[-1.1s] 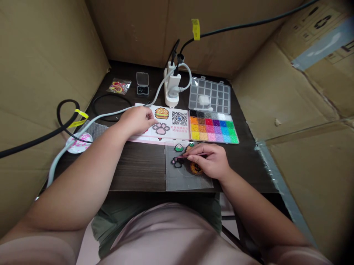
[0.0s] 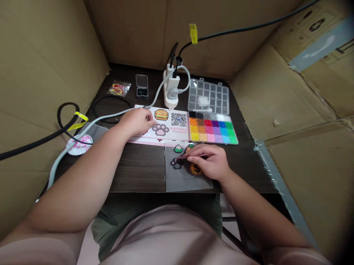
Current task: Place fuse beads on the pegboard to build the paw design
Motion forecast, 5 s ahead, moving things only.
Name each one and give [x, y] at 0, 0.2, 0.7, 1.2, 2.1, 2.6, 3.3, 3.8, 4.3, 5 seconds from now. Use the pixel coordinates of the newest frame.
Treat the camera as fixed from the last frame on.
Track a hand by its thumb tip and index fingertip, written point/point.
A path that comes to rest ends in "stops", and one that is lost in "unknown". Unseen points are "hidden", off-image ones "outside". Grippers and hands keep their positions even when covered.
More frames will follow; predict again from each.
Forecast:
pink tweezers: [191, 156] [191, 156] [190, 157] [191, 157] [247, 131] [234, 138] [231, 137] [234, 137] [194, 155] [191, 156]
left hand: [156, 123]/[151, 125] [157, 123]/[152, 125] [165, 158]/[175, 163] [158, 158]/[175, 164] [158, 123]/[153, 128] [159, 126]/[152, 132] stops
right hand: [185, 158]/[188, 159] [185, 158]/[187, 159] [185, 158]/[187, 160] [185, 158]/[187, 160] [234, 128]/[237, 129] [224, 133]/[225, 137] [221, 134]/[223, 136] [224, 134]/[226, 136] [189, 156]/[192, 159] [186, 157]/[188, 160]

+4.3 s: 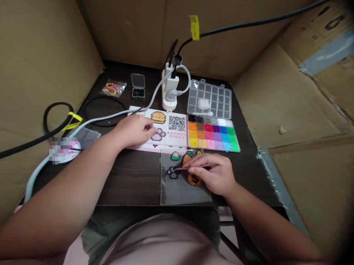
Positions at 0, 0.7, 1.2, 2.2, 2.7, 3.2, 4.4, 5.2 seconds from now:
pink tweezers: [191, 167] [189, 167] [189, 168] [233, 145] [235, 145] [232, 145] [235, 148] [233, 148]
right hand: [186, 168]/[190, 171] [183, 167]/[185, 171] [181, 168]/[184, 171] [222, 138]/[224, 140] [224, 139]/[227, 141] [221, 138]/[224, 141] [223, 142]/[226, 145] [222, 143]/[225, 145]

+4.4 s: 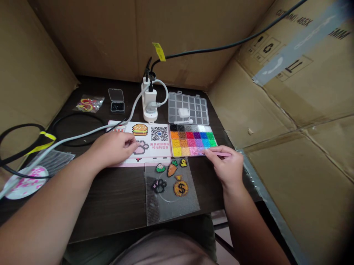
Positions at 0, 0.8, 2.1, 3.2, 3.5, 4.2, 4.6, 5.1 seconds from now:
pink tweezers: [214, 153] [213, 153] [172, 179] [172, 177] [172, 178] [221, 149] [211, 150] [212, 151]
right hand: [203, 149]/[207, 151] [202, 149]/[205, 151] [165, 179]/[167, 183] [165, 179]/[167, 182] [164, 180]/[168, 182] [208, 144]/[213, 145] [201, 147]/[204, 149] [202, 146]/[205, 149]

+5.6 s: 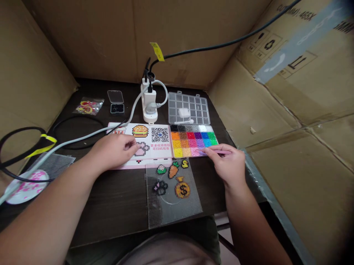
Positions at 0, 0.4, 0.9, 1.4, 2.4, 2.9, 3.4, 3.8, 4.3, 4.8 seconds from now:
pink tweezers: [214, 152] [214, 151] [216, 152] [190, 170] [172, 180] [173, 180] [201, 159] [215, 152] stops
right hand: [203, 147]/[207, 149] [204, 148]/[207, 149] [205, 147]/[208, 149] [181, 171]/[187, 173] [166, 182]/[172, 184] [167, 181]/[171, 184] [192, 158]/[196, 159] [204, 147]/[206, 150] stops

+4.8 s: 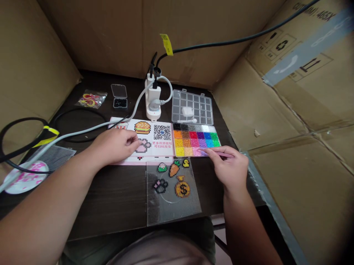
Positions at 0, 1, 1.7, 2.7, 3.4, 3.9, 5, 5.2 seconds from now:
pink tweezers: [215, 153] [215, 153] [179, 178] [174, 178] [175, 178] [175, 179] [207, 157] [218, 154]
right hand: [206, 147]/[208, 150] [205, 147]/[208, 150] [172, 178]/[177, 182] [168, 179]/[172, 183] [169, 179]/[172, 183] [168, 179]/[173, 183] [197, 154]/[199, 154] [205, 149]/[209, 150]

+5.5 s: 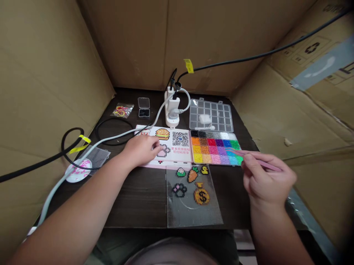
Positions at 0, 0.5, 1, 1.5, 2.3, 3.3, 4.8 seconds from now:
pink tweezers: [257, 161] [258, 161] [242, 161] [243, 161] [237, 169] [199, 201] [127, 216]
right hand: [243, 152]/[247, 155] [246, 153]/[249, 156] [230, 156]/[236, 158] [230, 157]/[236, 158] [227, 165]/[231, 166] [188, 197]/[189, 201] [125, 214]/[116, 222]

